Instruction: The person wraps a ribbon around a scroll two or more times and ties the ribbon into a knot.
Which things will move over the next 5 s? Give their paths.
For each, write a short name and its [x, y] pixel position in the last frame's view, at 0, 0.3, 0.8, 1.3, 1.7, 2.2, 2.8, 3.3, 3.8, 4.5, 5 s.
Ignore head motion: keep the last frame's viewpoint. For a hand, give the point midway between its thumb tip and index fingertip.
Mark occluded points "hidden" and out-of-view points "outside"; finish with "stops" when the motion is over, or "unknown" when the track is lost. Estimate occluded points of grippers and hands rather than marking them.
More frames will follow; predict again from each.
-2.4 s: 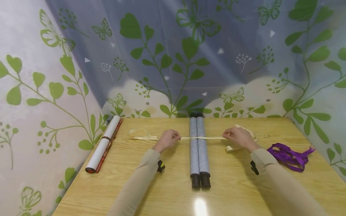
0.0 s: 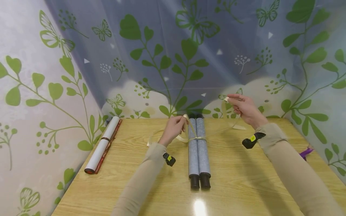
left hand: [186, 122] [187, 121] [187, 121] [189, 122] [191, 123] [180, 133] [171, 113] [168, 116] [189, 122] [201, 123] [193, 118]
right hand: [225, 97] [211, 91] [192, 101] [190, 112] [188, 118] [193, 116] stops

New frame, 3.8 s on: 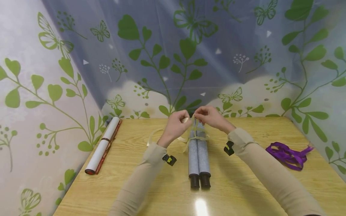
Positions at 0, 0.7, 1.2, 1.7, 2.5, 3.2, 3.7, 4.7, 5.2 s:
left hand: [188, 121] [200, 123] [193, 118] [191, 119] stops
right hand: [194, 115] [194, 115] [192, 117] [196, 138] [199, 125] [213, 131] [198, 140] [203, 144] [206, 142]

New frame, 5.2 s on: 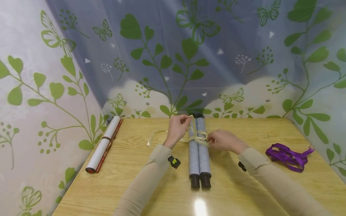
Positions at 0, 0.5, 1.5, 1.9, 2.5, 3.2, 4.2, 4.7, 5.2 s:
left hand: [190, 118] [191, 118] [191, 118] [190, 118] [191, 119] [191, 119] [189, 122] [179, 129] [173, 133]
right hand: [206, 142] [193, 139] [201, 140] [196, 134] [199, 133] [199, 137] [200, 131] [207, 129] [214, 125]

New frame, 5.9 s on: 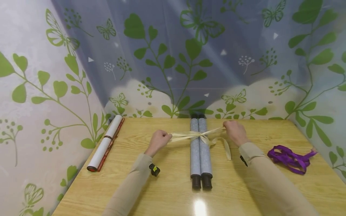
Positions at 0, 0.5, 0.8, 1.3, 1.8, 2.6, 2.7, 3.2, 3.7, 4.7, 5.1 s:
left hand: [168, 137] [163, 140] [161, 142] [162, 143] [161, 143] [167, 142] [168, 141] [176, 138] [186, 138] [196, 143] [199, 140]
right hand: [223, 127] [226, 128] [227, 130] [228, 133] [227, 134] [226, 133] [226, 133] [221, 133] [217, 138] [205, 138] [204, 138]

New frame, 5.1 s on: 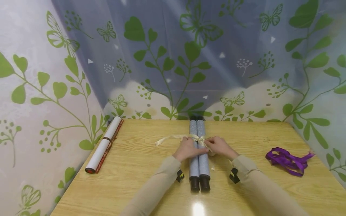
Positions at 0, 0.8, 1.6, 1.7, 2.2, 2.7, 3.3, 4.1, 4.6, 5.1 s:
blue-grey double scroll with black ends: [198, 152] [193, 153] [183, 153] [180, 153] [167, 152] [158, 151] [148, 151] [133, 150] [127, 149] [123, 149]
cream ribbon: [200, 140] [195, 140] [186, 141] [184, 141] [171, 141] [163, 141] [154, 140] [140, 140] [135, 140] [131, 140]
left hand: [198, 142] [195, 142] [183, 143] [181, 144] [168, 142] [159, 141] [151, 143] [138, 146] [132, 146] [128, 146]
right hand: [202, 140] [198, 142] [197, 142] [198, 142] [205, 138] [213, 134] [220, 135] [223, 135] [228, 136] [248, 146]

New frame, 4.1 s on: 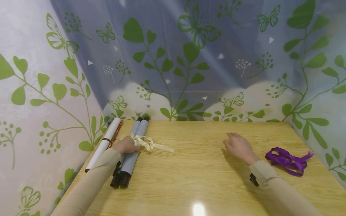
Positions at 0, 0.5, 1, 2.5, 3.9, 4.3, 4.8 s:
blue-grey double scroll with black ends: [133, 151] [127, 150] [122, 150] stops
cream ribbon: [139, 141] [134, 141] [130, 141] [126, 139] stops
purple ribbon: [288, 161] [288, 161] [288, 161] [278, 158] [268, 156] [255, 154] [240, 149]
left hand: [138, 147] [132, 147] [128, 146] [144, 137] [170, 142] [179, 140] [187, 140]
right hand: [223, 135] [227, 137] [248, 146] [264, 154] [254, 149] [243, 145] [230, 140]

